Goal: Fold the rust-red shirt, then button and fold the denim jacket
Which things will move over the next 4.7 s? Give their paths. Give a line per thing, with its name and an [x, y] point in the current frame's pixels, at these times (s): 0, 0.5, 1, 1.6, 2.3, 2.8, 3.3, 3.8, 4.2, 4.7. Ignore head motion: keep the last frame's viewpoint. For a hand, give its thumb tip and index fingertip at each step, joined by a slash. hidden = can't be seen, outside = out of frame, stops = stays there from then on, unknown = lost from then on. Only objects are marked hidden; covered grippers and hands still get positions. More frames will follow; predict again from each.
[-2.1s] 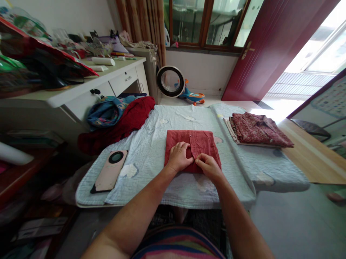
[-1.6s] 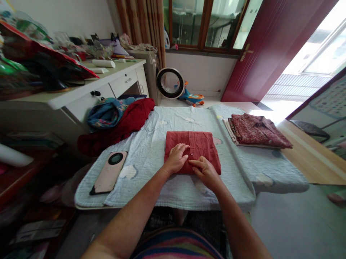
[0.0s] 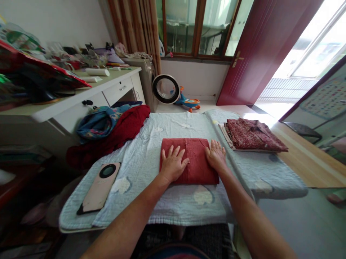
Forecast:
left hand: [189, 159]/[186, 150] [190, 156]/[191, 147] [191, 155]/[192, 146] [197, 159]/[194, 147] [195, 156]/[193, 146] [186, 154]/[185, 143] [186, 154]/[180, 143] [186, 154]/[178, 143] [179, 153]/[171, 144] [190, 163]/[187, 150]
right hand: [205, 148]/[210, 140] [198, 156]/[200, 147] [209, 152]/[209, 156] [214, 156]/[212, 159] [213, 162]/[212, 164] [185, 144]/[189, 138] [185, 149]/[191, 142] [191, 152]/[196, 145] [196, 153]/[201, 146] [186, 147]/[186, 141]

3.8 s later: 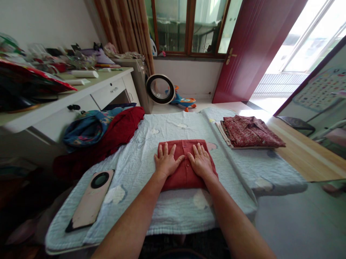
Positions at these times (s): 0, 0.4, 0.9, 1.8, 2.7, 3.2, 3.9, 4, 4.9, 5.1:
rust-red shirt: [186, 163] [185, 163] [185, 163] [184, 163] [186, 163] [186, 162] [189, 133] [188, 141] [185, 170] [185, 171]
left hand: [183, 156]/[174, 145] [176, 156]/[167, 146] [188, 166]/[184, 152] [181, 155]/[180, 145] [171, 151]/[162, 143] [171, 150]/[171, 149] [168, 136]/[165, 127] [167, 145]/[164, 137] [196, 186]/[198, 179] [200, 180]/[202, 178]
right hand: [188, 154]/[194, 146] [194, 155]/[199, 147] [184, 149]/[183, 142] [186, 149]/[186, 141] [201, 151]/[201, 149] [202, 152]/[201, 148] [209, 138]/[208, 131] [209, 146]/[208, 139] [199, 162]/[198, 166] [199, 159]/[203, 167]

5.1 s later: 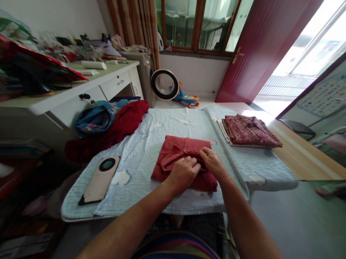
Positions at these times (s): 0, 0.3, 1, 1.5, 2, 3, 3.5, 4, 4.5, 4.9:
rust-red shirt: [185, 161] [185, 161] [187, 161] [185, 161] [186, 161] [187, 162] [186, 159] [187, 151] [186, 154] [186, 154]
left hand: [199, 170]/[200, 169] [200, 179]/[202, 178] [171, 157]/[172, 152] [169, 161]/[169, 149] [188, 170]/[188, 154] [165, 166]/[173, 156] [173, 136]/[174, 136] [182, 112]/[181, 110] [184, 134]/[185, 132] [173, 140]/[174, 135]
right hand: [199, 151]/[202, 159] [198, 154]/[201, 161] [199, 154]/[198, 154] [187, 170]/[186, 155] [189, 171]/[187, 156] [207, 174]/[198, 160] [208, 143]/[204, 142] [206, 118]/[206, 117] [198, 130]/[197, 128] [205, 143]/[206, 140]

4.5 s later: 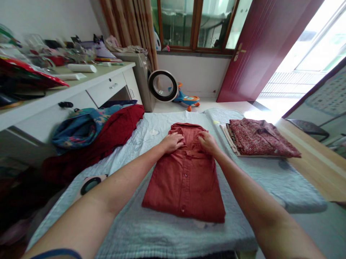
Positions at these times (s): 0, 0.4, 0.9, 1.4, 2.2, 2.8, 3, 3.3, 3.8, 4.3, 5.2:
rust-red shirt: [187, 167] [186, 168] [186, 168] [186, 168] [185, 169] [186, 175] [187, 177] [187, 177] [187, 175] [186, 173] [183, 177]
left hand: [183, 143]/[185, 140] [171, 152]/[171, 145] [167, 160]/[165, 149] [190, 159]/[186, 152] [191, 163]/[191, 157] [193, 168]/[196, 160] [195, 171]/[198, 162] [192, 176]/[194, 170] [191, 177]/[193, 171] [186, 167]/[186, 154] [155, 201]/[156, 170]
right hand: [199, 137]/[197, 135] [208, 153]/[209, 149] [208, 163]/[212, 153] [192, 161]/[192, 154] [199, 153]/[198, 149] [218, 182]/[206, 172] [221, 203]/[208, 189] [218, 215]/[208, 199] [218, 219]/[216, 190] [182, 197]/[181, 177] [175, 169]/[179, 158]

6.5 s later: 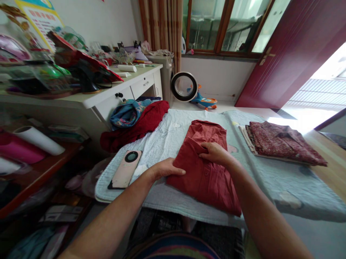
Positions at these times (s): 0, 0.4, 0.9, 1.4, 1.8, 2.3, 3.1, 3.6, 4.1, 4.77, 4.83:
left hand: [186, 174]/[188, 166] [183, 175]/[185, 161] [176, 169]/[174, 157] [174, 172]/[178, 165] [199, 165]/[202, 157] [202, 171]/[204, 157] [204, 149]/[207, 149] [206, 165]/[209, 155] [203, 161]/[211, 154] [204, 164]/[211, 155] [204, 164]/[211, 155]
right hand: [201, 155]/[199, 151] [202, 154]/[201, 149] [188, 156]/[188, 147] [185, 162]/[185, 150] [208, 160]/[204, 150] [206, 164]/[203, 153] [209, 151]/[208, 150] [211, 157]/[205, 153] [205, 193]/[203, 173] [216, 191]/[205, 179] [217, 188]/[207, 180]

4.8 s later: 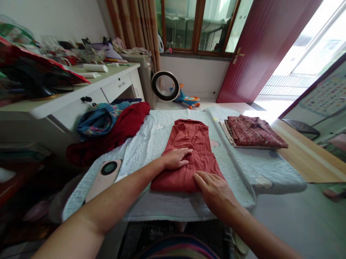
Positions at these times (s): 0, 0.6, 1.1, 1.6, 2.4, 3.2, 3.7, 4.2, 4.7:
rust-red shirt: [189, 156] [188, 141] [192, 130] [190, 132] [191, 131] [190, 133] [190, 131] [198, 119] [189, 157]
left hand: [189, 163]/[195, 153] [186, 136]/[188, 145] [172, 128]/[177, 128] [178, 127]/[177, 128] [183, 122]/[181, 114] [183, 127]/[177, 118] [183, 124]/[183, 123] [181, 119]/[181, 111] [156, 158]/[165, 156]
right hand: [201, 185]/[192, 179] [209, 145]/[203, 142] [205, 117]/[204, 117] [205, 126]/[209, 125] [202, 127]/[205, 121] [199, 128]/[206, 125] [202, 127]/[201, 128] [214, 129]/[213, 122] [219, 170]/[209, 169]

